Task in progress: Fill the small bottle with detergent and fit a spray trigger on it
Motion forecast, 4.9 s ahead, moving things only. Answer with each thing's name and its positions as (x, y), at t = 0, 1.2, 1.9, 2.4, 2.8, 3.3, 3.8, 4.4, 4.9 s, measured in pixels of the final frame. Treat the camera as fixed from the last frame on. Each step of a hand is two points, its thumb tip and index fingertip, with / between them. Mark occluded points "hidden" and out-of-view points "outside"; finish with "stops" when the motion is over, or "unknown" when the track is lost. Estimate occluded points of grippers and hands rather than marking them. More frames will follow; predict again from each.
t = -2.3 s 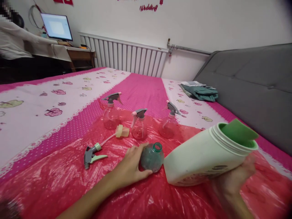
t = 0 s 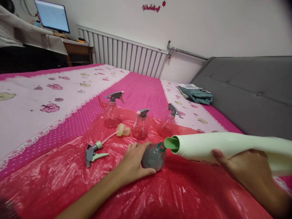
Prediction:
white detergent jug with green spout: (230, 150) (231, 148) (232, 152) (217, 153) (207, 154) (206, 156) (203, 153) (206, 155) (206, 155)
small green translucent bottle: (154, 157) (154, 157) (154, 157) (154, 156) (154, 156) (154, 156) (153, 156) (146, 150) (144, 148)
left hand: (155, 171)/(152, 146) (156, 171)/(154, 147) (156, 171)/(154, 146) (154, 170)/(153, 145) (153, 169)/(151, 145) (153, 169)/(151, 144) (150, 166)/(151, 142) (146, 159)/(142, 139) (145, 156)/(141, 138)

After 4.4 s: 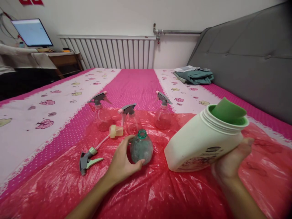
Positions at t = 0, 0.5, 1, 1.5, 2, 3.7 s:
white detergent jug with green spout: (203, 142) (203, 142) (204, 142) (204, 142) (203, 142) (211, 142)
small green translucent bottle: (141, 148) (139, 146) (142, 148) (146, 150) stops
left hand: (141, 157)/(135, 138) (140, 154)/(134, 137) (143, 158)/(138, 139) (145, 161)/(142, 138) (138, 157)/(138, 137) unknown
right hand: (257, 135)/(216, 127) (257, 136)/(216, 126) (256, 135)/(219, 126) (255, 136)/(219, 131) (254, 136)/(217, 130) (267, 149)/(233, 125)

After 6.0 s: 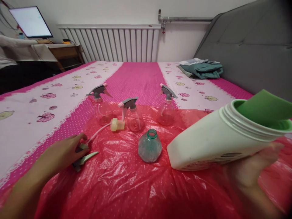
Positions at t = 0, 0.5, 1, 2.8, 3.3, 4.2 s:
white detergent jug with green spout: (220, 140) (220, 140) (221, 140) (219, 140) (210, 138) (205, 139)
small green translucent bottle: (150, 147) (150, 147) (150, 147) (150, 147) (149, 142) (147, 137)
right hand: (286, 152)/(239, 123) (288, 152)/(246, 123) (287, 146)/(236, 123) outside/(240, 120) (270, 139)/(222, 125) (263, 136)/(216, 123)

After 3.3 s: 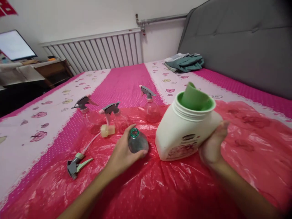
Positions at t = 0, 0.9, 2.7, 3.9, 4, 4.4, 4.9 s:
white detergent jug with green spout: (186, 129) (183, 130) (198, 125) (202, 125) (202, 123) stops
small green translucent bottle: (138, 142) (133, 138) (142, 145) stops
left hand: (146, 149)/(136, 125) (141, 142)/(127, 120) (146, 155)/(138, 134) (146, 155)/(141, 136) stops
right hand: (226, 120)/(195, 115) (222, 119)/(192, 114) (205, 117)/(202, 123) (188, 128)/(196, 116) (188, 129)/(197, 114) (189, 128)/(190, 104) (189, 128)/(191, 106)

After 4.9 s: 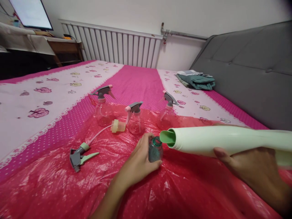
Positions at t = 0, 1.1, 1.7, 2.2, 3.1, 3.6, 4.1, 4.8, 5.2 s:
white detergent jug with green spout: (229, 142) (230, 138) (229, 137) (229, 137) (229, 135) (225, 140) (213, 141) (200, 143) (199, 143)
left hand: (160, 161)/(158, 140) (159, 160)/(158, 141) (159, 160)/(158, 141) (159, 161)/(158, 141) (158, 161)/(159, 140) (158, 161)/(157, 141) (158, 161)/(154, 139) (160, 157)/(151, 137) (154, 155)/(149, 135)
right hand: (216, 144)/(217, 123) (216, 145)/(221, 122) (216, 144)/(223, 121) (214, 142)/(222, 121) (215, 143)/(224, 123) (227, 135)/(226, 140) unknown

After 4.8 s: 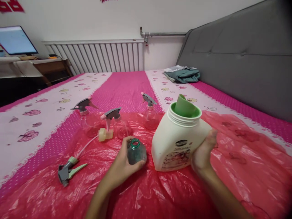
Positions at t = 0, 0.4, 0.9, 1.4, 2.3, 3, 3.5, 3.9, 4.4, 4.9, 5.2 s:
left hand: (144, 159)/(135, 141) (140, 158)/(133, 139) (136, 162)/(124, 144) (151, 190)/(158, 181) (130, 177)/(132, 169) (134, 159)/(121, 141) (136, 162)/(124, 141) (132, 162)/(122, 142) (134, 159)/(123, 143) stops

